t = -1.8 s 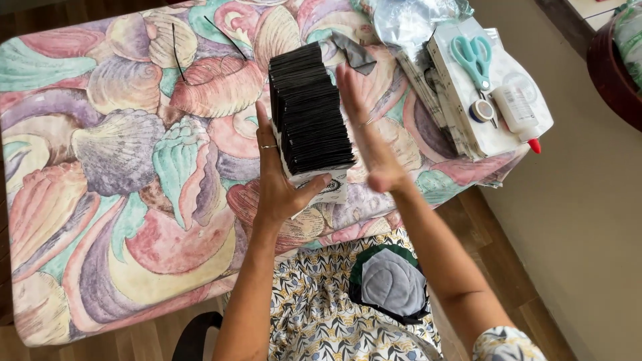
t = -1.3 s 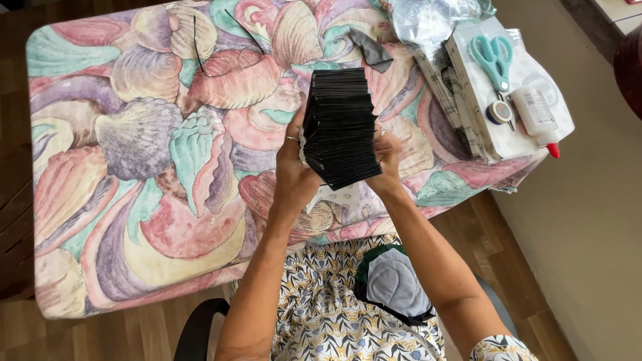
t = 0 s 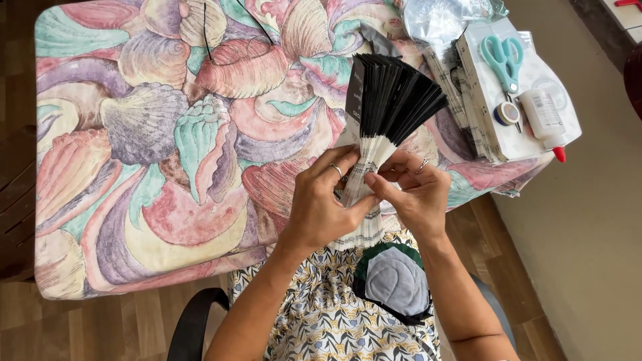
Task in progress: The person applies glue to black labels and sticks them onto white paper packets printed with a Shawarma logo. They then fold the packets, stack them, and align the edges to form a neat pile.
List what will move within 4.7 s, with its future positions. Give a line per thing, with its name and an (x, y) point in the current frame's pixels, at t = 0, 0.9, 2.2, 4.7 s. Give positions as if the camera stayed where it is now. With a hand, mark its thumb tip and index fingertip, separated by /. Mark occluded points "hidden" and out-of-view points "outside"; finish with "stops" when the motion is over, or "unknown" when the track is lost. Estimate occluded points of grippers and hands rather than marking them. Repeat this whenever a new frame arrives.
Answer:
stack of white Shawarma packets with black labels: (373, 145) (365, 136) (354, 110) (356, 146)
left hand: (378, 193)/(361, 154) (341, 161)/(337, 141) (352, 145)/(339, 95) (358, 139)/(343, 98)
right hand: (368, 179)/(379, 165) (383, 148)/(384, 138) (356, 157)/(384, 88) (376, 133)/(366, 125)

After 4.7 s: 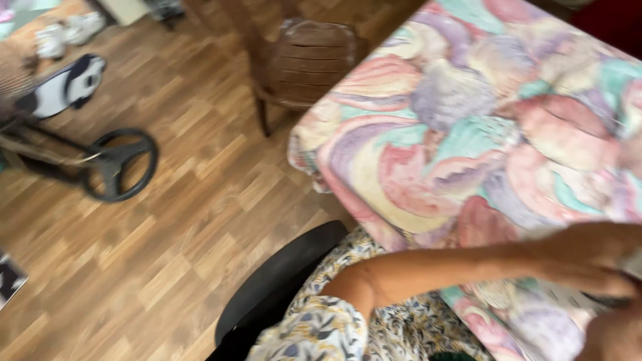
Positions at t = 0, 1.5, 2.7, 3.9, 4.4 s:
stack of white Shawarma packets with black labels: (597, 286) (636, 252) (641, 354) outside outside
left hand: (636, 292)/outside (608, 313)/outside outside outside outside/(618, 112)
right hand: (624, 297)/(621, 281) (587, 284)/(615, 272) outside outside outside

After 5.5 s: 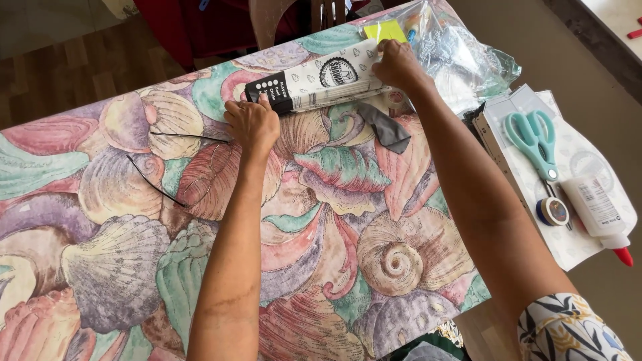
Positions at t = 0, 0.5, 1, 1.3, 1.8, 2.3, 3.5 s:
left hand: (261, 93)/(249, 111) (260, 83)/(231, 62) (296, 92)/(277, 66) (304, 94)/(277, 57) (387, 107)/(372, 81) (533, 115)/(437, 114) (532, 138)/(460, 119)
right hand: (385, 68)/(376, 51) (338, 83)/(333, 57) (338, 88)/(336, 61) (343, 83)/(356, 40) outside outside/(592, 197) outside/(630, 187)

